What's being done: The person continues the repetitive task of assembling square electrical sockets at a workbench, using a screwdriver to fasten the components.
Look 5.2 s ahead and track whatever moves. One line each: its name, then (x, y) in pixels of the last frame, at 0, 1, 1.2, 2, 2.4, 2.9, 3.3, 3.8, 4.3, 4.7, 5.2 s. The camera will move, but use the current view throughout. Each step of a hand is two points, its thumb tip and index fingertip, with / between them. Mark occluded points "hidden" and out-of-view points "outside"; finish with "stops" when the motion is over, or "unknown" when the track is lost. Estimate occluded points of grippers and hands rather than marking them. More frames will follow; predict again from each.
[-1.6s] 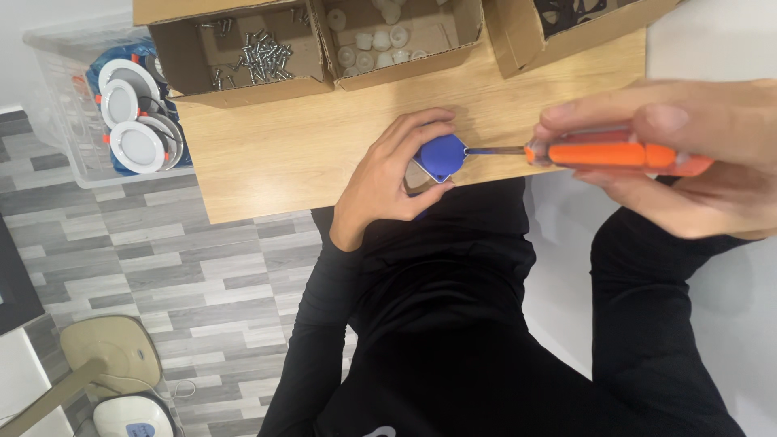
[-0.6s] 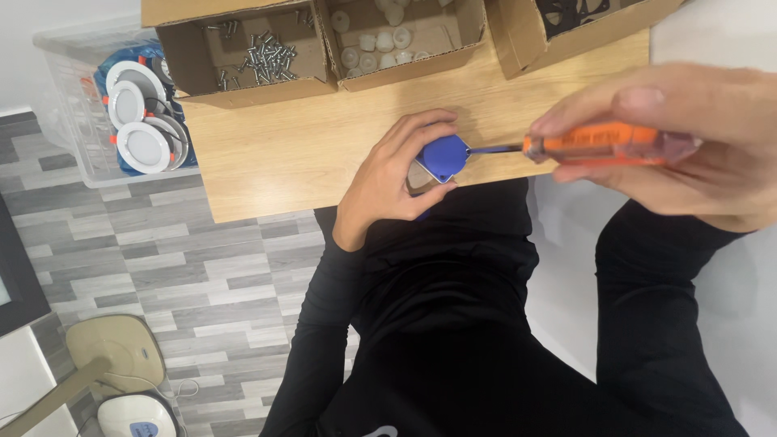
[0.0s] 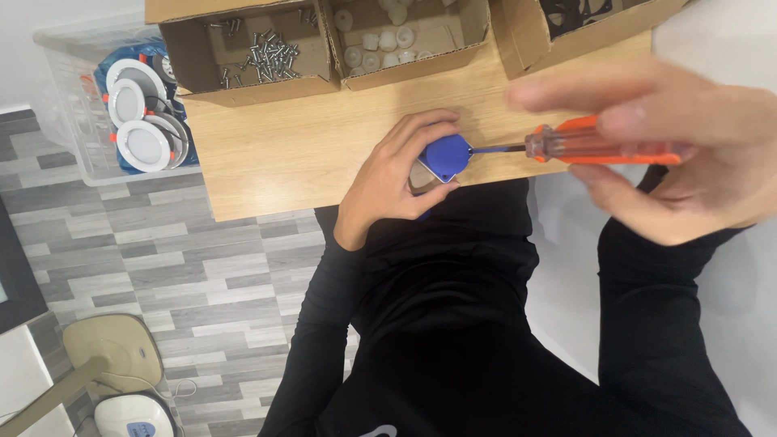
blue and white square socket: (443, 159) (444, 161) (444, 160) (445, 159) (445, 159) (445, 160) (446, 160) (445, 160) (444, 162) (434, 170) (428, 137)
orange-handled screwdriver: (583, 143) (577, 152) (575, 142) (569, 147) (563, 149) (566, 155) (557, 144) (557, 141) (590, 118) (540, 53) (346, 25)
left hand: (462, 181)/(461, 130) (463, 180)/(460, 130) (462, 180)/(461, 130) (462, 180)/(461, 128) (462, 182)/(462, 128) (461, 182)/(462, 130) (463, 181)/(463, 129) (464, 184)/(461, 132) (463, 188)/(458, 135) (464, 196)/(453, 145) (453, 153)/(430, 115)
right hand: (592, 160)/(600, 117) (570, 188)/(584, 114) (515, 166)/(566, 123) (563, 173)/(589, 104) (475, 145)/(589, 120) (564, 172)/(584, 122) (484, 138)/(561, 101) (519, 158)/(561, 96) (543, 108)/(601, 91) (626, 78)/outside (353, 55)/(373, 24)

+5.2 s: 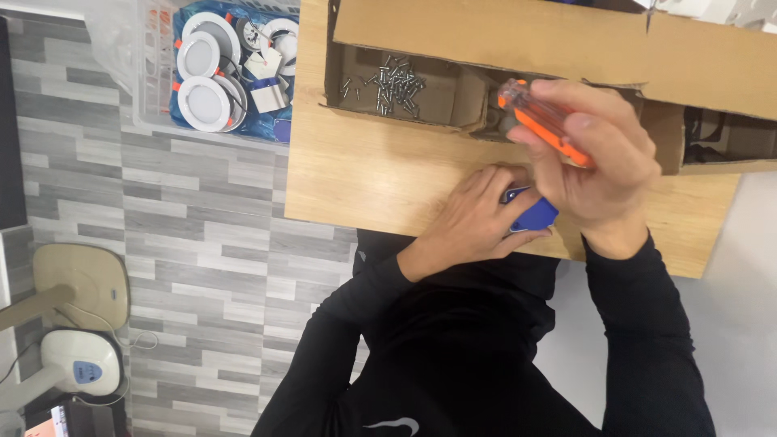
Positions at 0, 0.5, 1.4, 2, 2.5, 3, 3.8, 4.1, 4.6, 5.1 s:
blue and white square socket: (531, 210) (530, 210) (536, 229) (536, 229) (539, 234) (531, 222) (536, 224) stops
orange-handled screwdriver: (532, 112) (552, 127) (687, 330) (699, 374) (753, 347) (771, 286) (703, 236) (754, 268) (712, 254) (737, 282)
small silver screw: hidden (444, 70) (511, 255) (527, 297) (565, 316) (609, 281) (574, 225) (623, 246) (597, 238) (637, 255)
left hand: (551, 233)/(539, 190) (548, 249)/(542, 185) (504, 255)/(509, 235) (505, 272)/(519, 275) (537, 270)/(549, 237) (521, 247)/(550, 221) (536, 248)/(554, 203) stops
right hand: (517, 133)/(571, 129) (559, 145)/(633, 126) (759, 388)/outside (765, 426)/outside outside (761, 258)/outside (656, 223)/(709, 216) (715, 277)/outside (631, 241)/(770, 226) (712, 287)/(769, 256)

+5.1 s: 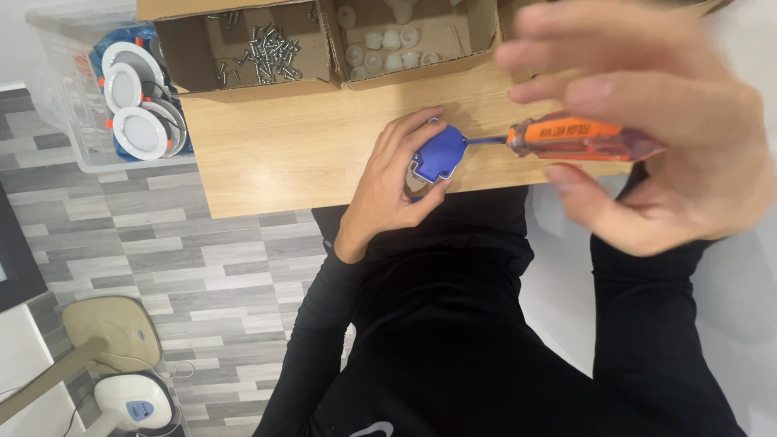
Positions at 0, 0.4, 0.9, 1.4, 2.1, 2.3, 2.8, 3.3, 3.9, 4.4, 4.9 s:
blue and white square socket: (438, 155) (440, 154) (439, 155) (438, 157) (432, 156) (429, 168) (433, 173) (434, 158) (425, 148) stops
orange-handled screwdriver: (566, 138) (560, 142) (563, 146) (546, 154) (595, 128) (569, 75) (321, 35) (297, 28) (386, 62) (501, 129) (571, 145)
small silver screw: hidden hidden hidden hidden hidden hidden hidden hidden (237, 55) (300, 119) (368, 150)
left hand: (449, 178)/(445, 126) (451, 179)/(446, 126) (451, 180)/(445, 126) (451, 180)/(443, 127) (450, 180)/(437, 122) (458, 193)/(434, 131) (464, 188)/(444, 142) (465, 176)/(439, 124) (430, 181)/(390, 122) (306, 140)/(280, 95) (360, 153)/(357, 146)
right hand: (560, 155)/(567, 94) (511, 172)/(529, 128) (558, 174)/(564, 112) (505, 160)/(551, 127) (588, 140)/(574, 99) (590, 84)/(572, 41) (337, 43)/(352, 2) (308, 42)/(324, 5) (418, 74)/(458, 42) (570, 139)/(645, 117) (658, 147)/(726, 118)

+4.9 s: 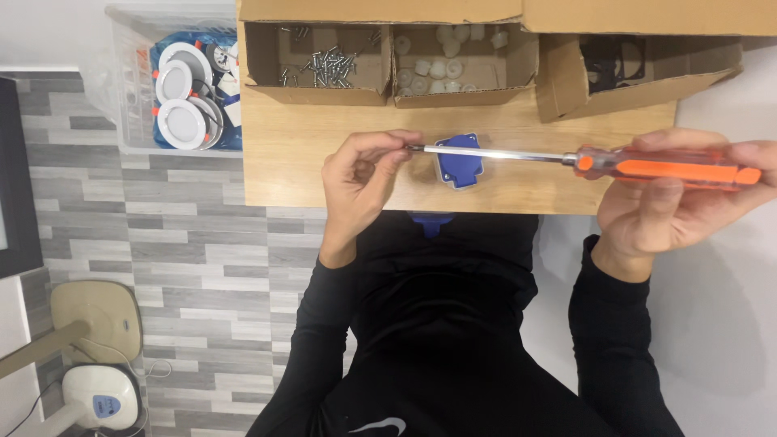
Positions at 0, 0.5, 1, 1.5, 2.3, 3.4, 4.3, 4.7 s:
orange-handled screwdriver: (595, 164) (591, 158) (641, 152) (638, 148) (589, 144) (572, 156) (563, 159) (558, 184)
small silver screw: (414, 147) (414, 154) (456, 169) (489, 163) (482, 164) (491, 162) stops
left hand: (403, 152)/(402, 145) (407, 159)/(402, 154) (466, 202)/(450, 143) (467, 188)/(476, 139) (473, 190)/(476, 147) stops
right hand: (672, 170)/(731, 150) (675, 160)/(725, 132) (766, 146)/(712, 120) (682, 152)/(664, 119) (545, 168)/(572, 129) (486, 197)/(593, 122) (483, 218)/(562, 103) (580, 186)/(527, 155)

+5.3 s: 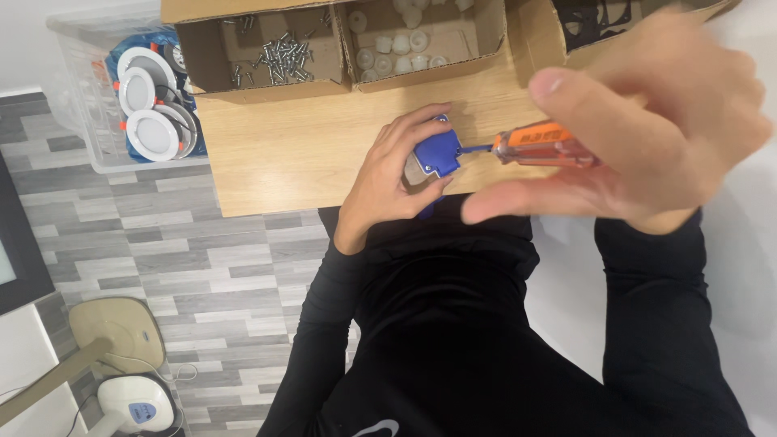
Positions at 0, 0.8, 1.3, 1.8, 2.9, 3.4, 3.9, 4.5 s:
orange-handled screwdriver: (534, 146) (528, 142) (542, 141) (526, 147) (522, 173) (526, 141) (644, 116) (526, 150)
left hand: (454, 176)/(450, 127) (443, 175)/(449, 126) (454, 174)/(450, 127) (453, 174)/(451, 125) (450, 174)/(450, 125) (455, 171)/(451, 123) (457, 175)/(448, 118) (454, 200)/(428, 128)
right hand: (467, 208)/(545, 80) (439, 190)/(525, 89) (529, 168)/(493, 116) (446, 186)/(524, 96) (595, 163)/(503, 187) (473, 176)/(517, 117) (754, 127)/(672, 100) (514, 146)/(495, 140)

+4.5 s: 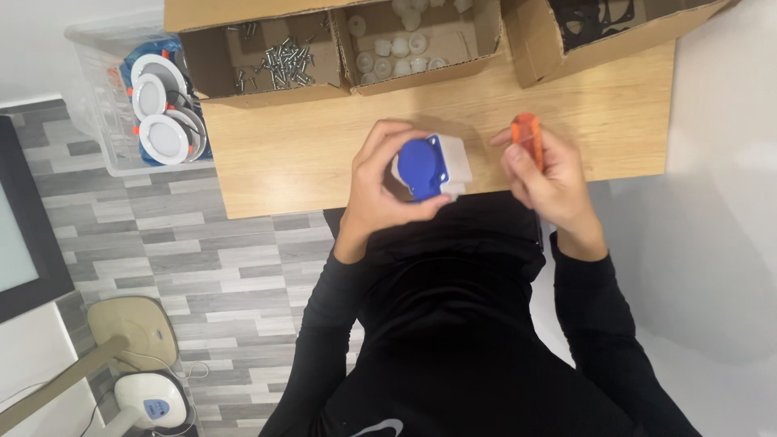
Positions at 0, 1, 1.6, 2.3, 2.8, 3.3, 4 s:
blue and white square socket: (431, 168) (460, 200) (458, 194) (454, 194) (447, 192) (446, 194) (445, 185)
orange-handled screwdriver: (528, 152) (518, 194) (509, 192) (502, 193) (503, 204) (496, 203) (499, 188)
left hand: (454, 203)/(428, 131) (462, 239)/(459, 150) (460, 224)/(456, 173) (456, 227)/(455, 174) (454, 222)/(444, 151) (461, 242)/(438, 142) (452, 217)/(442, 162)
right hand: (516, 148)/(497, 142) (478, 230)/(472, 159) (475, 217)/(468, 150) (482, 215)/(468, 154) (461, 223)/(464, 159) (460, 217)/(460, 159) (463, 205)/(463, 149)

